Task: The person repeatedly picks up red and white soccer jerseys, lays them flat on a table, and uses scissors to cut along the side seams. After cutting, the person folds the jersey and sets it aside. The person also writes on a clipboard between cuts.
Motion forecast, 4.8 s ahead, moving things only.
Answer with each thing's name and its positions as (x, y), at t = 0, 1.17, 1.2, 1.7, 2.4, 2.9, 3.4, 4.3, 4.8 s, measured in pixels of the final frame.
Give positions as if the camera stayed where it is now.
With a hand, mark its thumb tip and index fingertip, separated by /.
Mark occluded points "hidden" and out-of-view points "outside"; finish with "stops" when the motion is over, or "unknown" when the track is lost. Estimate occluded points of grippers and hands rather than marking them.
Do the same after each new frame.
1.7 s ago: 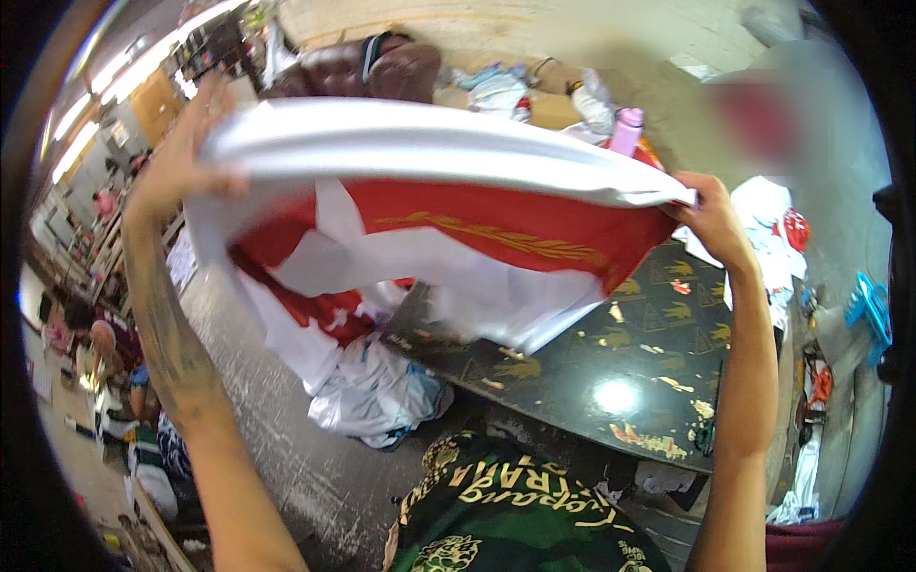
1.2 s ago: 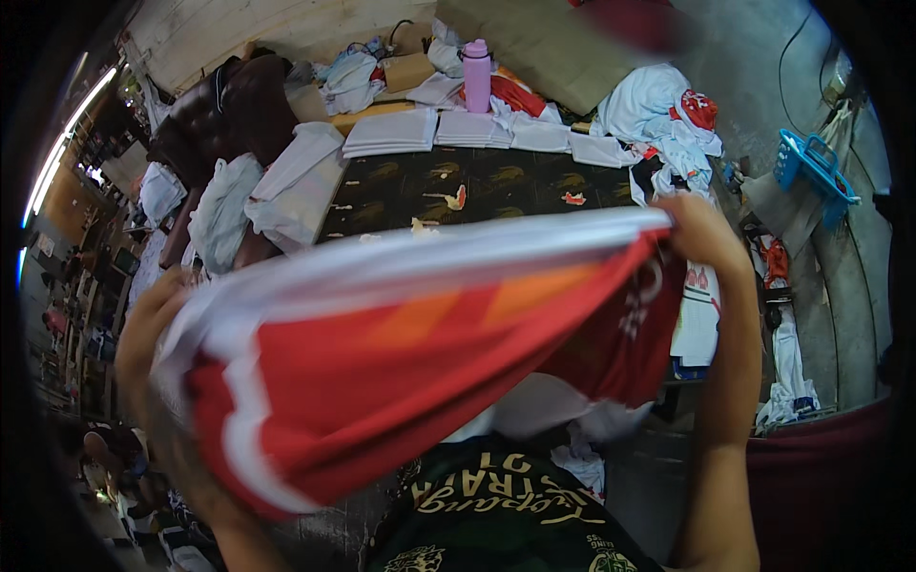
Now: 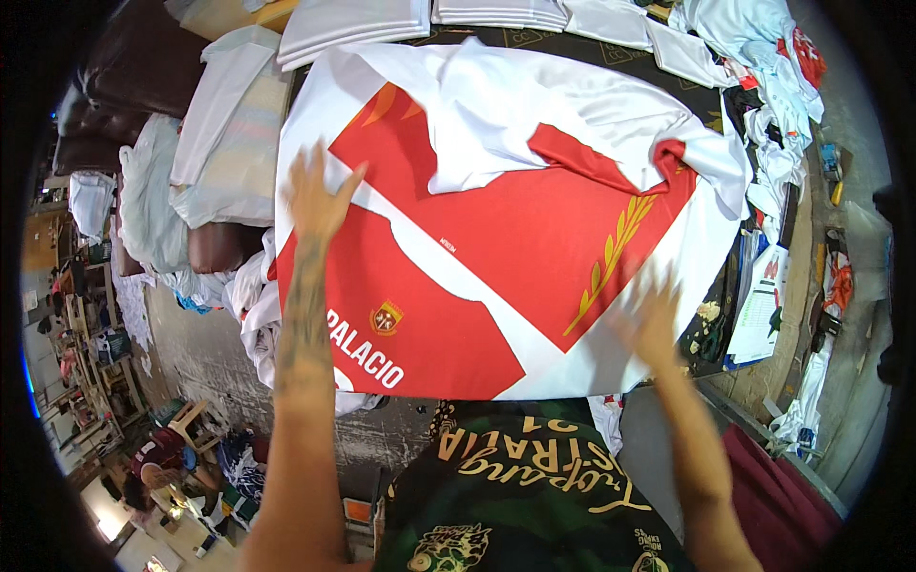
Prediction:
red and white jersey fabric, PALACIO 8: (494, 236) (481, 219) (484, 218) (495, 203) (507, 201) (553, 190) (563, 188) stops
red pen: hidden hidden hidden (778, 304) (778, 304) (778, 304) (768, 292) (788, 298) (772, 346)
left hand: (365, 175)/(317, 141) (331, 223)/(293, 204) (324, 255)/(288, 242) (577, 326)/(580, 286) (331, 318)/(293, 310) (528, 325)/(512, 288) (716, 352)/(718, 340) (721, 324)/(718, 282) (731, 314)/(753, 279)
right hand: (608, 315)/(631, 266) (608, 310)/(611, 270) (600, 329)/(602, 291) (624, 352)/(625, 321) (624, 363)/(630, 330) (738, 337)/(737, 341) (762, 294)/(767, 291) (780, 296)/(784, 289) (752, 318)/(748, 314)

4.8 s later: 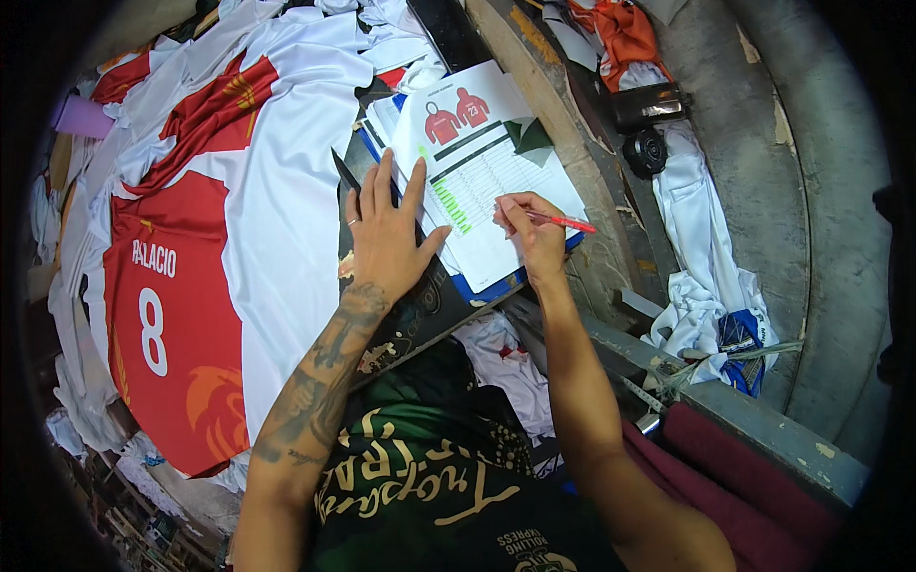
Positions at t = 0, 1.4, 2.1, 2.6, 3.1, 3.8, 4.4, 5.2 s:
red and white jersey fabric, PALACIO 8: (222, 243) (221, 266) (210, 295) (208, 274) (196, 273) (198, 296) (206, 295) (193, 270)
red and white jersey fabric, MANUEL 10: hidden hidden (195, 455) (183, 424) (181, 404) (185, 407) (205, 395) (231, 390)
large green-handled scissors: (346, 174) hidden hidden hidden (412, 257) (283, 452) (242, 438) (149, 392)
left hand: (436, 229)/(418, 164) (182, 400)/(156, 397) (138, 349)/(113, 344) (128, 316)/(110, 314) (284, 425)/(277, 419) (275, 435)/(271, 431) (284, 444)/(280, 437) (266, 451)/(276, 437)
right hand: (503, 201)/(499, 198) (375, 237)/(402, 184) (297, 361)/(303, 313) (284, 290)/(263, 237) (443, 269)/(458, 258) (332, 471)/(360, 449) (284, 461)/(320, 448) (190, 415)/(215, 405)

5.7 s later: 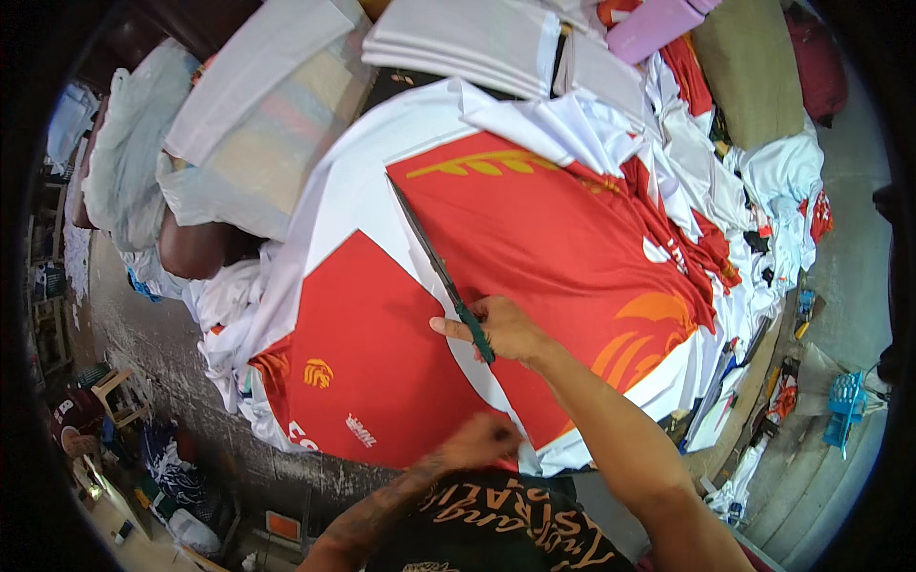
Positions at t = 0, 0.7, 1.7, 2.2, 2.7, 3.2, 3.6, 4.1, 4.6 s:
red and white jersey fabric, PALACIO 8: (558, 257) (584, 308) (597, 398) (858, 206) (825, 200) stops
red and white jersey fabric, MANUEL 10: (372, 350) (398, 433) (513, 525) (767, 437) (496, 337) (535, 546) (634, 370) (510, 376) (546, 345)
large green-handled scissors: (447, 280) (659, 398) (671, 431) stops
left hand: (519, 441)/(514, 445) (449, 309)/(413, 273) (564, 423)/(571, 402) (832, 282)/(844, 254) (543, 454)/(520, 419) (291, 443)/(263, 435) (489, 446)/(486, 414) (275, 474)/(251, 461) (344, 370)/(295, 338)
right hand: (431, 320)/(469, 339) (634, 410)/(641, 426) (632, 451)/(649, 431) (851, 255)/(860, 248) (561, 439)/(555, 423) outside (819, 322)/(827, 295) (756, 389)/(755, 373) (599, 449)/(622, 421)

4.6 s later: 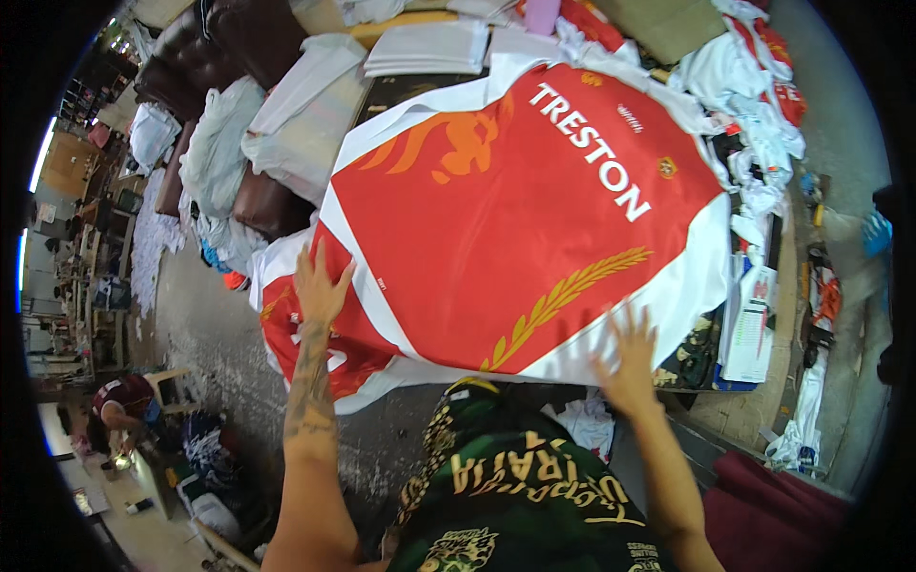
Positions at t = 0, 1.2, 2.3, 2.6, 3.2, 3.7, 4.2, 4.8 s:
red and white jersey fabric, MANUEL 10: (508, 229) (520, 209) (576, 206) (576, 206) (576, 206) (531, 217) (522, 235) (555, 220)
red and white jersey fabric, LAVAPIEZ 77: hidden hidden hidden hidden hidden hidden (370, 325) (397, 285)
red pen: hidden hidden (765, 355) (755, 339) (747, 348) (760, 347) stops
left hand: (352, 268)/(319, 239) (380, 194)/(351, 172) (712, 370)/(733, 343) (718, 377)/(735, 348) (710, 361)/(725, 336) (355, 266)/(323, 243) (415, 170)/(385, 143) (427, 144)/(405, 117)
right hand: (601, 358)/(614, 312) (597, 307)/(622, 268) (749, 340)/(750, 337) (738, 330)/(737, 326) (739, 362)/(741, 370) (585, 330)/(604, 292) (639, 296)/(661, 269) (669, 287)/(696, 262)

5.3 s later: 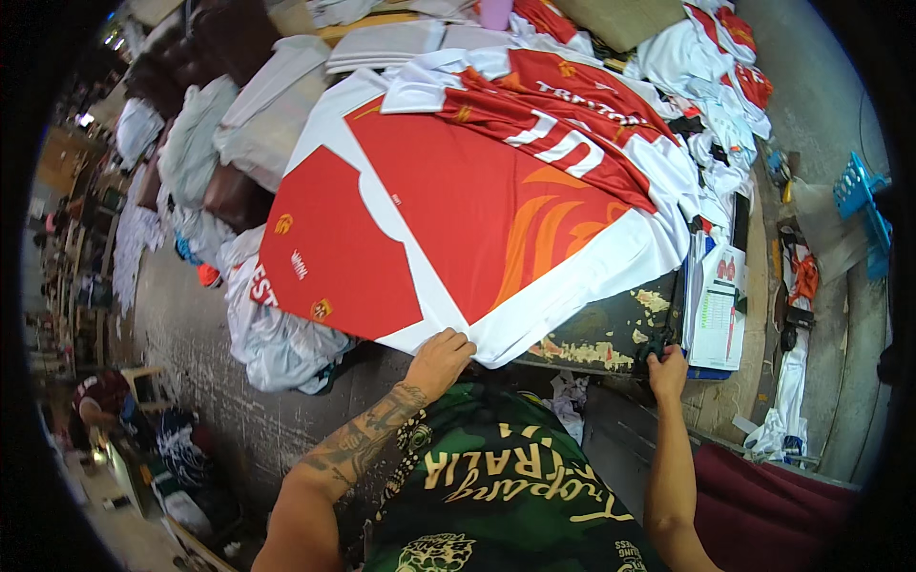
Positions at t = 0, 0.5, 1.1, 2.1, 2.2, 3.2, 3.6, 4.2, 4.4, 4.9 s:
red and white jersey fabric, MANUEL 10: (508, 193) (499, 203) (502, 223) (526, 224) (526, 222) (541, 200) (541, 200) (531, 201) (507, 196) (463, 308)
red and white jersey fabric, LAVAPIEZ 77: (336, 250) (335, 258) (338, 258) (345, 275) (344, 275) (330, 231) (325, 286) (312, 325) stops
large green-handled scissors: (661, 337) (504, 385) (497, 378) (440, 288) (436, 281) (370, 164) (399, 159) (663, 336) (626, 333) (626, 333)
left hand: (468, 363)/(470, 348) (464, 359)/(463, 352) (467, 362)/(465, 356) (467, 392)/(473, 373) (466, 391)/(472, 373) (343, 187)/(330, 185) (385, 302)/(383, 305) (406, 364)/(409, 360) (303, 298)/(304, 292) (421, 269)/(426, 264)
right hand: (654, 354)/(667, 351) (521, 443)/(531, 423) (499, 427)/(521, 424) (429, 325)/(462, 354) (426, 319)/(460, 346) (354, 179)/(388, 199) (397, 185)/(424, 198) (646, 360)/(662, 358) (629, 318)/(654, 302) (546, 322)/(549, 271)

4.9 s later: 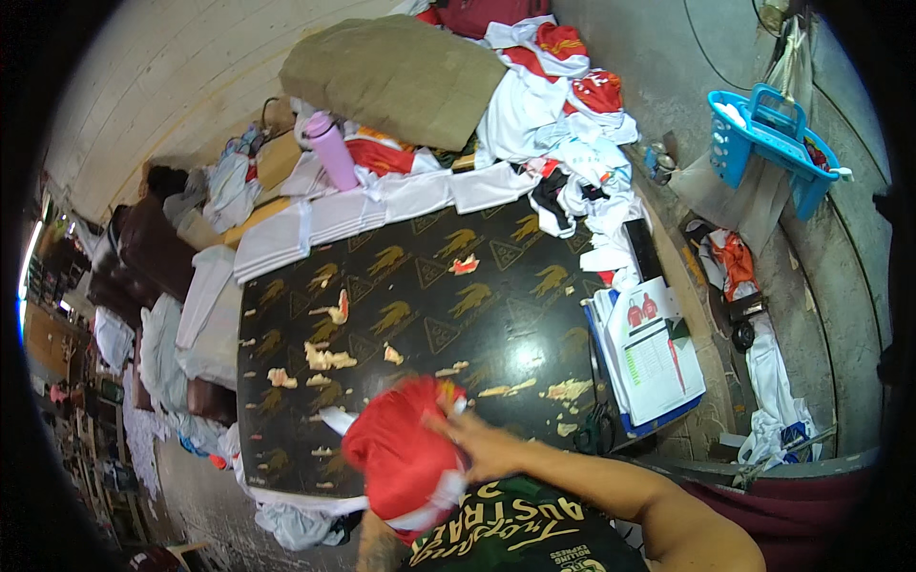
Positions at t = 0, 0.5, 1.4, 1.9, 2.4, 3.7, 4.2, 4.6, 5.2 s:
red and white jersey fabric, MANUEL 10: (408, 455) (545, 55) (509, 77) (509, 77) (509, 77) (509, 77) (509, 77) hidden hidden
red and white jersey fabric, LAVAPIEZ 77: (301, 508) (388, 315) (239, 489) (265, 436) (329, 450) (360, 372) (363, 367) (376, 360) (429, 356)
left hand: (353, 441)/(361, 433) (347, 119)/(328, 103) (243, 498)/(237, 494) (185, 379)/(180, 362) (286, 556)/(270, 541) (313, 310)/(287, 284) (291, 313)/(267, 297) (265, 405)/(244, 390) (501, 451)/(491, 414)
right hand: (452, 460)/(438, 420) (555, 96)/(591, 60) (287, 318)/(292, 312) (548, 155)/(522, 120) (647, 299)/(639, 289) (494, 319)/(494, 278) (509, 339)/(513, 295) (448, 478)/(454, 443) (671, 376)/(684, 374)

